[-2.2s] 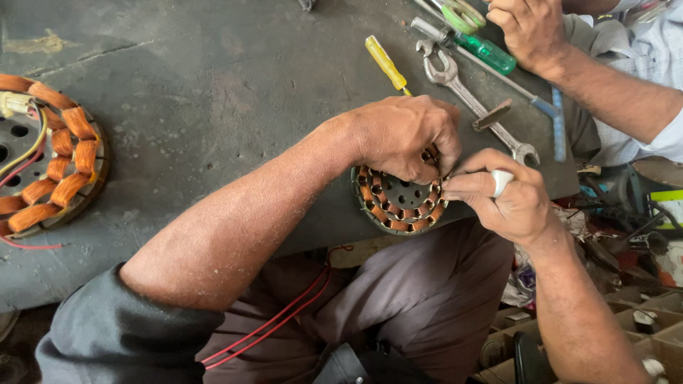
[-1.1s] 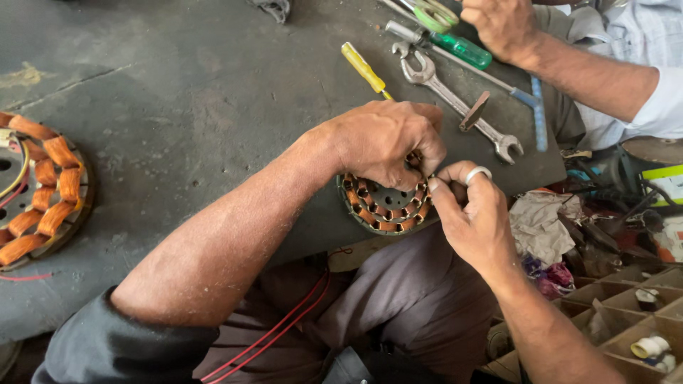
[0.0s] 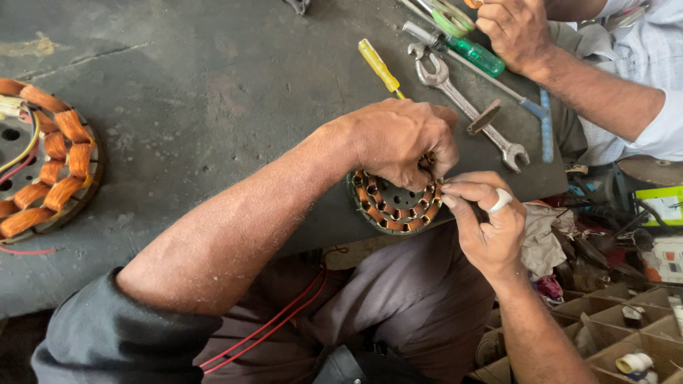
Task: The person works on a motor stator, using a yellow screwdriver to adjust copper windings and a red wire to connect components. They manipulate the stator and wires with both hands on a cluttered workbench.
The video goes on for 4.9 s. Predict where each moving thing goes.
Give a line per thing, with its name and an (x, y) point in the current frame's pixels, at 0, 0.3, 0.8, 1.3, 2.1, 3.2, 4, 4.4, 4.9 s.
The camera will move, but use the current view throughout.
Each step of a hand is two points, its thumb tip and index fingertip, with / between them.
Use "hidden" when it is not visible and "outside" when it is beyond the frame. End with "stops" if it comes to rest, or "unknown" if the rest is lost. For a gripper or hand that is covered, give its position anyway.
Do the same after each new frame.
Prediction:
left hand: (418, 187)/(425, 178) (420, 186)/(430, 177) (419, 186)/(429, 176) (420, 184)/(429, 177) (421, 185)/(430, 178) (421, 187)/(428, 177) (417, 183)/(435, 176) stops

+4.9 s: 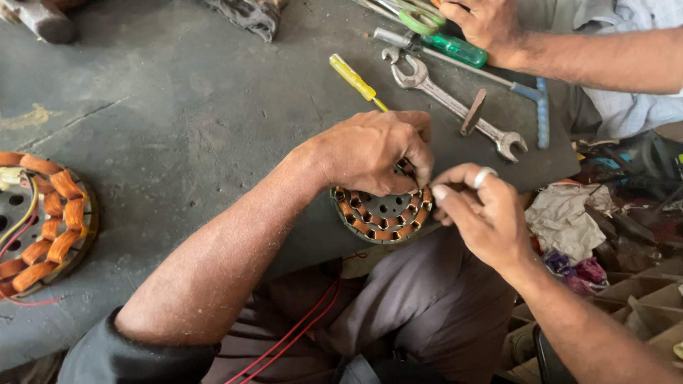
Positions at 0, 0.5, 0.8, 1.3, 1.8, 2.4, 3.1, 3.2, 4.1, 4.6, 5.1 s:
right hand: (436, 191)/(436, 186) (431, 199)/(436, 189) (431, 199)/(434, 193) (434, 197)/(438, 189) (434, 188)/(425, 188) (425, 197)/(431, 192) (439, 202)/(424, 197) (437, 197)/(429, 192) (424, 200)/(418, 194) (423, 197)/(415, 194) (419, 193)/(427, 184)

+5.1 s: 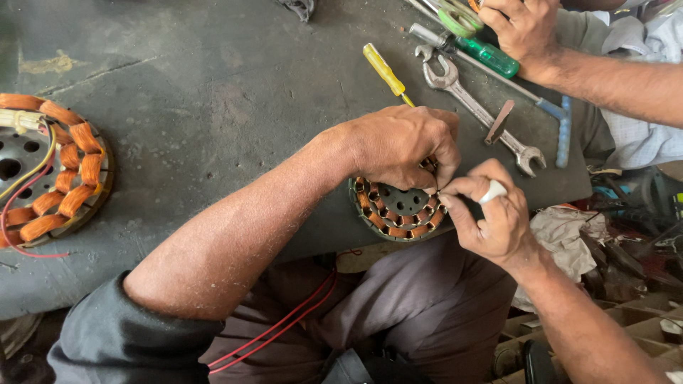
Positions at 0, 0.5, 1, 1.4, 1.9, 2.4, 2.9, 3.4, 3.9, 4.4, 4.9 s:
right hand: (443, 195)/(453, 187) (456, 194)/(456, 190) (450, 199)/(455, 188) (446, 192)/(457, 194) (469, 185)/(472, 174) (457, 201)/(437, 198) (460, 193)/(445, 188) (452, 192)/(455, 186) (449, 192)/(460, 187) (460, 183)/(457, 181) (459, 193)/(444, 191)

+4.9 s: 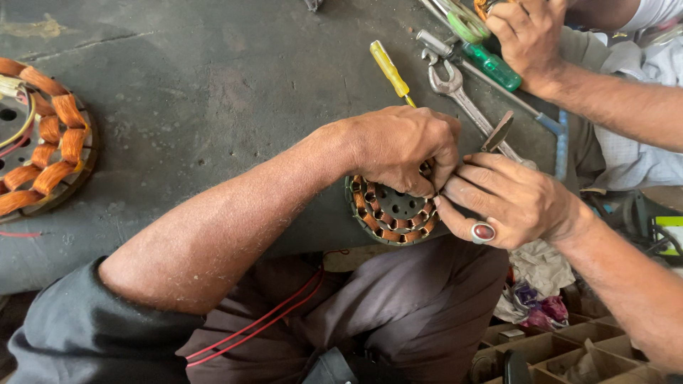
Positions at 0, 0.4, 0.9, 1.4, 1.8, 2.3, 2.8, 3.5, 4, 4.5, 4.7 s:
right hand: (456, 203)/(441, 201) (453, 202)/(440, 194) (441, 200)/(453, 192) (456, 190)/(456, 184) (453, 204)/(441, 201) (448, 203)/(438, 196) (445, 200)/(451, 194) (453, 203)/(440, 196) (444, 193)/(442, 191) (451, 189)/(455, 178) (459, 195)/(455, 181)

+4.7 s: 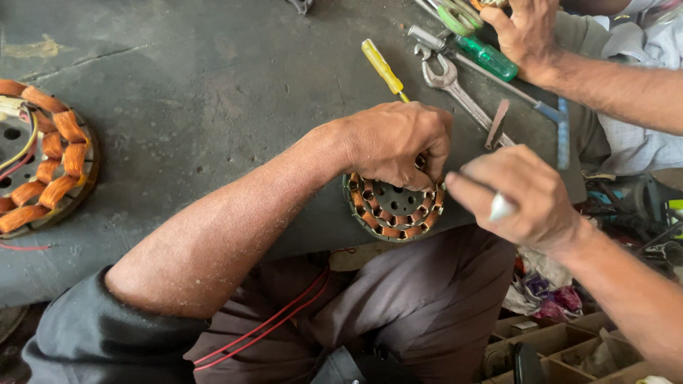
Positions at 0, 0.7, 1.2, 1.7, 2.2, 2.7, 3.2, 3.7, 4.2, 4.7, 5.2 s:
right hand: (456, 189)/(450, 176) (443, 194)/(441, 189) (452, 177)/(454, 172) (447, 205)/(433, 195) (445, 193)/(435, 189) (446, 188)/(451, 182) (446, 198)/(439, 196) (450, 194)/(437, 193) (438, 199)/(442, 192) (452, 183)/(455, 171) (445, 201)/(433, 194)

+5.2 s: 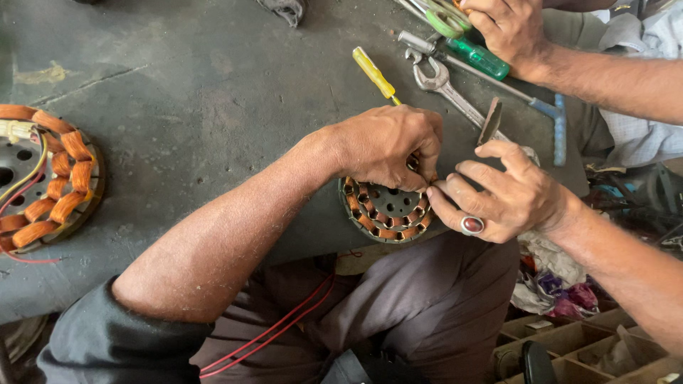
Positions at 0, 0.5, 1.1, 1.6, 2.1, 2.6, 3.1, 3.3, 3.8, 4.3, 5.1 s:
right hand: (444, 199)/(431, 193) (437, 198)/(441, 190) (459, 181)/(460, 178) (444, 205)/(446, 193) (438, 205)/(439, 192) (435, 204)/(435, 189) (437, 206)/(433, 190) (435, 208)/(438, 189) (435, 212)/(439, 190) (436, 212)/(443, 193) (437, 216)/(431, 196)

